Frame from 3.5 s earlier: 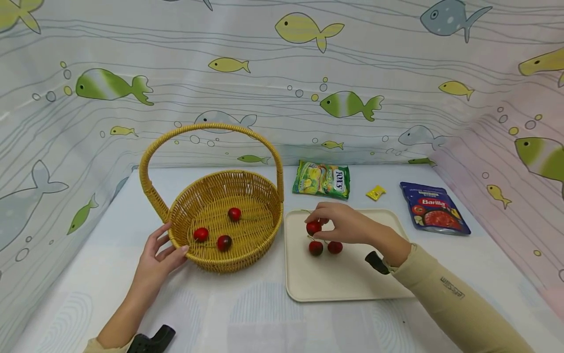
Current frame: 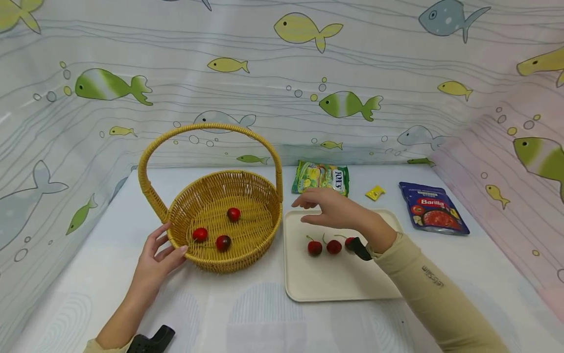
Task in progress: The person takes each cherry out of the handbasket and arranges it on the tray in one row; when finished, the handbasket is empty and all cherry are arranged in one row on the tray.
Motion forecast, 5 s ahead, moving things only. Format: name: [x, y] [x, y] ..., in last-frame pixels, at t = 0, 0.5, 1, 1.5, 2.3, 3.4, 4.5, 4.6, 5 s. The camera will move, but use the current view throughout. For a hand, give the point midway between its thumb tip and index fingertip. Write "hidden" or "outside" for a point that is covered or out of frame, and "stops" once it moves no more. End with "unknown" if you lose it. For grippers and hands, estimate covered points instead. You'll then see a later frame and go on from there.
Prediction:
red cherry: [234, 214] [234, 214] [234, 214] [234, 214] [234, 214] [233, 212] [221, 206] [223, 207] [241, 209]
right hand: [292, 216] [271, 216] [252, 214] [234, 209] [219, 201] [224, 210] [213, 211] [214, 211] [231, 214]

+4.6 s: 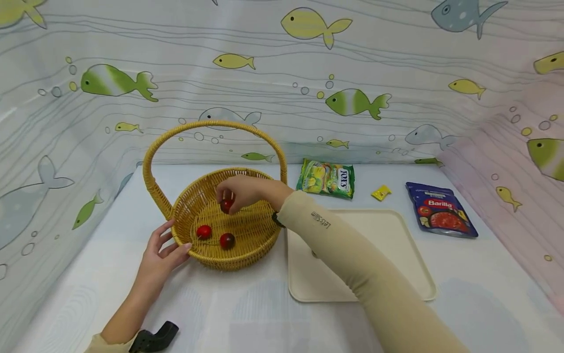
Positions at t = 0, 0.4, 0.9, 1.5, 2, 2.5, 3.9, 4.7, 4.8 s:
red cherry: [227, 205] [245, 208] [281, 216] [318, 229] [358, 237] [377, 244] stops
right hand: [218, 209] [235, 212] [272, 225] [310, 237] [347, 243] [368, 249] [364, 236] [320, 217] [314, 216]

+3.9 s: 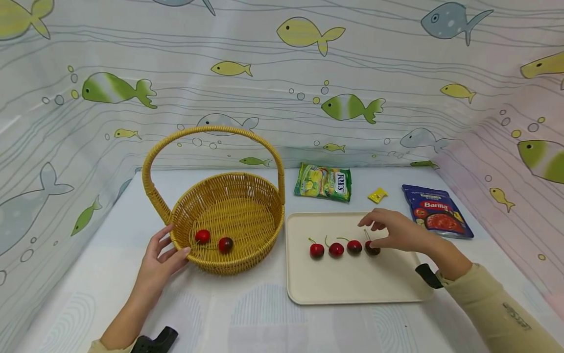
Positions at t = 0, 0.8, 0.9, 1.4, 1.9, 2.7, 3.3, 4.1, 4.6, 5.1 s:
right hand: [361, 237] [318, 219] [312, 218] [284, 215] [258, 218] [228, 213] [205, 221] [201, 233] [201, 239] [203, 242]

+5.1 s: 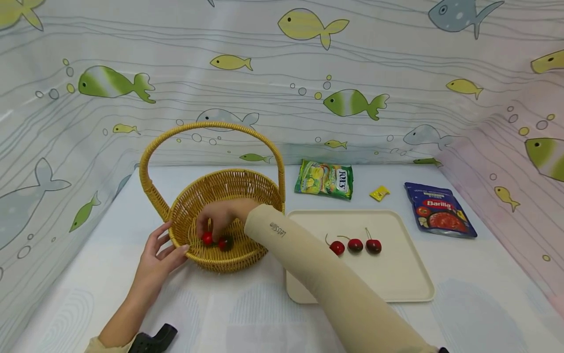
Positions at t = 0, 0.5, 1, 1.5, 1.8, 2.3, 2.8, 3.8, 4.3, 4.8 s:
red cherry: [208, 237] [218, 221] [224, 217] [258, 213] [278, 216] [314, 227] [341, 230] [386, 242] [390, 246] [391, 247]
right hand: [202, 240] [209, 225] [213, 223] [248, 221] [269, 224] [305, 233] [332, 234] [378, 246] [383, 250] [384, 250]

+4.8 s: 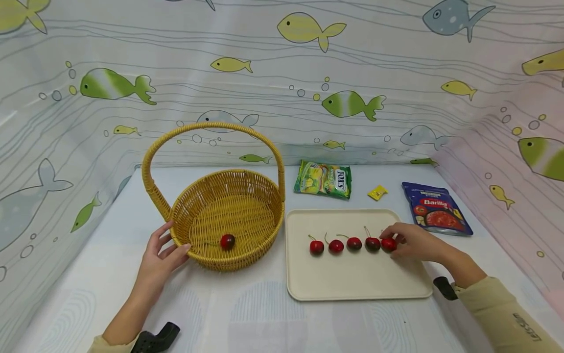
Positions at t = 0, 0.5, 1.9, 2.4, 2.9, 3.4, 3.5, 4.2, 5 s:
right hand: [382, 248] [384, 237] [320, 216] [294, 217] [273, 220] [247, 222] [241, 222] [212, 228] [220, 244]

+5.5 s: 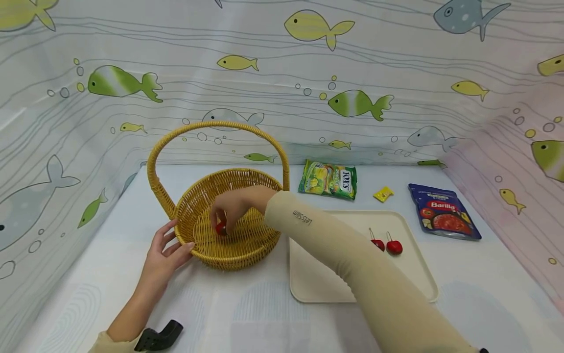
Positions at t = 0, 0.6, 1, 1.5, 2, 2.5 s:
red cherry: [221, 227] [233, 217] [257, 221] [280, 228] [298, 235] [303, 247]
right hand: [216, 233] [224, 221] [250, 225] [273, 233] [290, 240] [296, 251]

